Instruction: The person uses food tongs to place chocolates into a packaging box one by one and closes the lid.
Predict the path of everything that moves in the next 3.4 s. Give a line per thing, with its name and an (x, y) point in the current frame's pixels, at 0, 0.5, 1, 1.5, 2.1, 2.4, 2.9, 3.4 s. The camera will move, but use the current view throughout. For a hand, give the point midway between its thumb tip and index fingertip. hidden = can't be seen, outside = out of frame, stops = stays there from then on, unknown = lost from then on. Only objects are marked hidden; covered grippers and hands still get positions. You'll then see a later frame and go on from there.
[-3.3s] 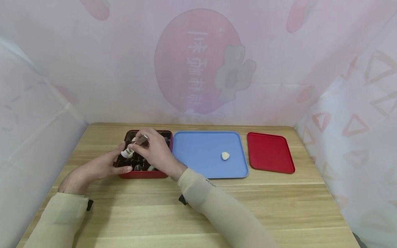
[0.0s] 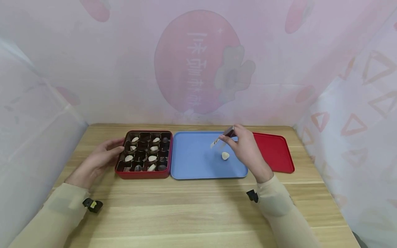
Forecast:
white-tipped metal food tongs: (224, 137) (233, 144) (231, 148) (227, 147) (227, 147) (221, 146) (210, 145) (194, 141)
white heart-shaped chocolate: (225, 156) (225, 156) (223, 155) (222, 156) (221, 155) (213, 154) (202, 152) (183, 145)
right hand: (216, 138) (225, 145) (224, 146) (219, 147) (219, 146) (214, 146) (203, 145) (187, 142)

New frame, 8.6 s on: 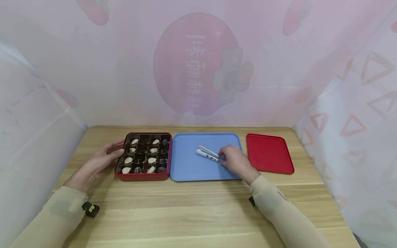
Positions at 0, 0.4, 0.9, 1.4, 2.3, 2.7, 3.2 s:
red square box lid: (270, 154) (270, 154) (270, 154) (270, 153) (259, 130) (251, 123) (219, 123)
left hand: (121, 145) (120, 145) (120, 145) (120, 145) (120, 145) (120, 145) (127, 135)
right hand: (214, 159) (219, 158) (243, 162) (249, 171) (259, 136) (258, 129) (235, 130)

